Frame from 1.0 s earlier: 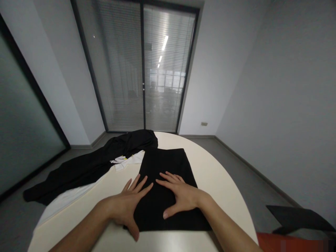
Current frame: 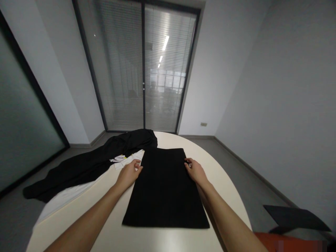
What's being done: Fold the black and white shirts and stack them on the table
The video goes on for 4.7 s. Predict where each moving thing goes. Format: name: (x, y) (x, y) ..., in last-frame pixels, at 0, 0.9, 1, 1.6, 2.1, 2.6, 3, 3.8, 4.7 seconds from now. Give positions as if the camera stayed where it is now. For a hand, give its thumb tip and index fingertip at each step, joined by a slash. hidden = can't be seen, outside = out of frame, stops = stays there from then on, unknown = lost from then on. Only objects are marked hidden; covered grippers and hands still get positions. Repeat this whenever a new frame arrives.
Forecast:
plain black shirt: (165, 187) (165, 189) (166, 189) (167, 188) (167, 179) (167, 183) (166, 184) (162, 187) (159, 186)
left hand: (142, 166)/(141, 162) (147, 166)/(142, 164) (146, 164)/(142, 163) (145, 164)/(142, 162) (146, 163)/(146, 160) (142, 173)/(139, 173) (147, 169)/(147, 174) (140, 188)/(149, 172) (144, 177)/(147, 172)
right hand: (185, 163)/(185, 159) (185, 157)/(185, 157) (185, 157)/(186, 157) (190, 158)/(190, 158) (190, 166)/(188, 160) (196, 180)/(197, 175) (193, 176)/(194, 175) (167, 193)/(166, 188) (167, 189)/(163, 183)

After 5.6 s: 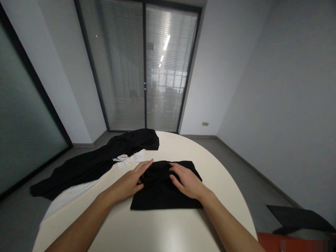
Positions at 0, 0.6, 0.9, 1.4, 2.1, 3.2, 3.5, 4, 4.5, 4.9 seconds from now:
plain black shirt: (164, 185) (166, 186) (167, 186) (167, 186) (167, 189) (165, 188) (162, 188) (168, 189) (176, 193) (178, 189)
left hand: (141, 184)/(154, 161) (141, 192)/(148, 180) (138, 194)/(144, 191) (141, 194)/(143, 188) (134, 207)/(138, 199) (154, 197)/(158, 170) (154, 197)/(158, 170) (155, 178)/(156, 177) (165, 215)/(176, 188) (170, 203)/(176, 186)
right hand: (172, 177)/(167, 173) (177, 196)/(173, 178) (189, 190)/(184, 188) (195, 204)/(183, 183) (184, 209)/(186, 200) (168, 195)/(168, 168) (175, 219)/(163, 188) (196, 175)/(186, 169) (183, 167)/(190, 173) (188, 171)/(188, 162)

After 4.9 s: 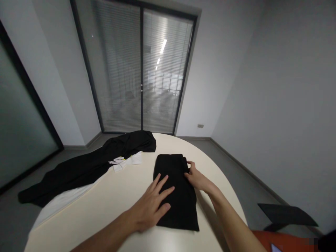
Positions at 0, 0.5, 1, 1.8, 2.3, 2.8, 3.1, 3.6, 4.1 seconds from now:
plain black shirt: (176, 191) (190, 174) (200, 163) (211, 164) stops
black Nike logo T-shirt: (91, 164) (91, 164) (91, 164) (91, 165) (115, 177) (123, 179) (133, 188) (128, 195) (139, 200)
left hand: (168, 205)/(175, 188) (161, 191)/(159, 177) (158, 187)/(157, 177) (119, 162)/(119, 156) (146, 175)/(151, 170) (152, 187)/(155, 178) (164, 194)/(161, 196) (157, 181)/(151, 164) (148, 172)/(151, 169)

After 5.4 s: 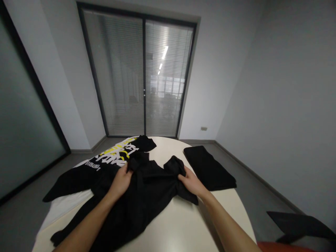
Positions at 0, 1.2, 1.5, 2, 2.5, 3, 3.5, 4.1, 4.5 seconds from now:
black Nike logo T-shirt: (143, 197) (145, 208) (150, 196) (150, 196) (142, 182) (142, 178) (148, 174) (155, 169) (159, 177)
left hand: (136, 166)/(137, 165) (128, 183)/(131, 175) (124, 160)/(122, 155) (138, 180)/(130, 167) (130, 162)/(125, 156) (138, 172)/(137, 165) (129, 164)/(125, 156) (138, 168)/(138, 169) (130, 167)/(131, 159)
right hand: (178, 175)/(174, 164) (195, 184)/(189, 180) (194, 164)/(190, 157) (184, 179)/(187, 166) (181, 170)/(186, 158) (177, 172)/(176, 174) (177, 174)/(177, 161) (184, 165)/(182, 162) (188, 167)/(186, 165)

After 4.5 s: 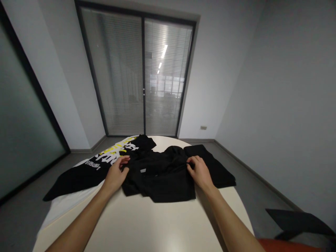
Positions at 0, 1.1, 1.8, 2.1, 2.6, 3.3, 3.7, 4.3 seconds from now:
black Nike logo T-shirt: (159, 176) (161, 197) (160, 201) (160, 206) (160, 199) (167, 193) stops
left hand: (130, 166)/(131, 158) (147, 206)/(152, 195) (141, 183)/(145, 175) (139, 170)/(144, 160) (126, 145)/(125, 143) (141, 166)/(139, 159) (136, 170)/(137, 163) (126, 167)/(129, 163)
right hand: (187, 166)/(186, 164) (176, 194)/(170, 180) (176, 194)/(172, 176) (181, 168)/(181, 166) (191, 152)/(190, 149) (194, 155)/(199, 156) (201, 142)/(205, 141) (208, 145)/(214, 141)

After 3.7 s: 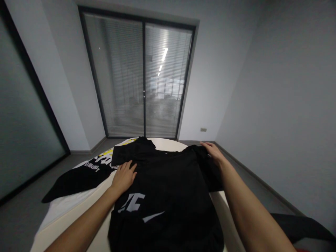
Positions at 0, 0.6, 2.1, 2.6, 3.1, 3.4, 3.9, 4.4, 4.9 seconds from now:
black Nike logo T-shirt: (167, 195) (167, 195) (165, 189) (166, 187) (164, 180) (164, 176) (163, 173) (163, 175) (165, 194)
left hand: (135, 172)/(137, 165) (125, 169)/(128, 165) (122, 171)/(124, 169) (144, 208)/(157, 197) (145, 177)/(145, 180) (143, 180)/(149, 177) (151, 189)/(154, 185) (149, 190)/(151, 188) (158, 220)/(159, 224)
right hand: (200, 144)/(204, 144) (207, 147)/(213, 144) (170, 198)/(167, 190) (180, 198)/(178, 193) (181, 216)/(171, 195) (174, 201)/(173, 196) (182, 182)/(175, 180) (179, 178)/(186, 183) (179, 198)/(171, 191)

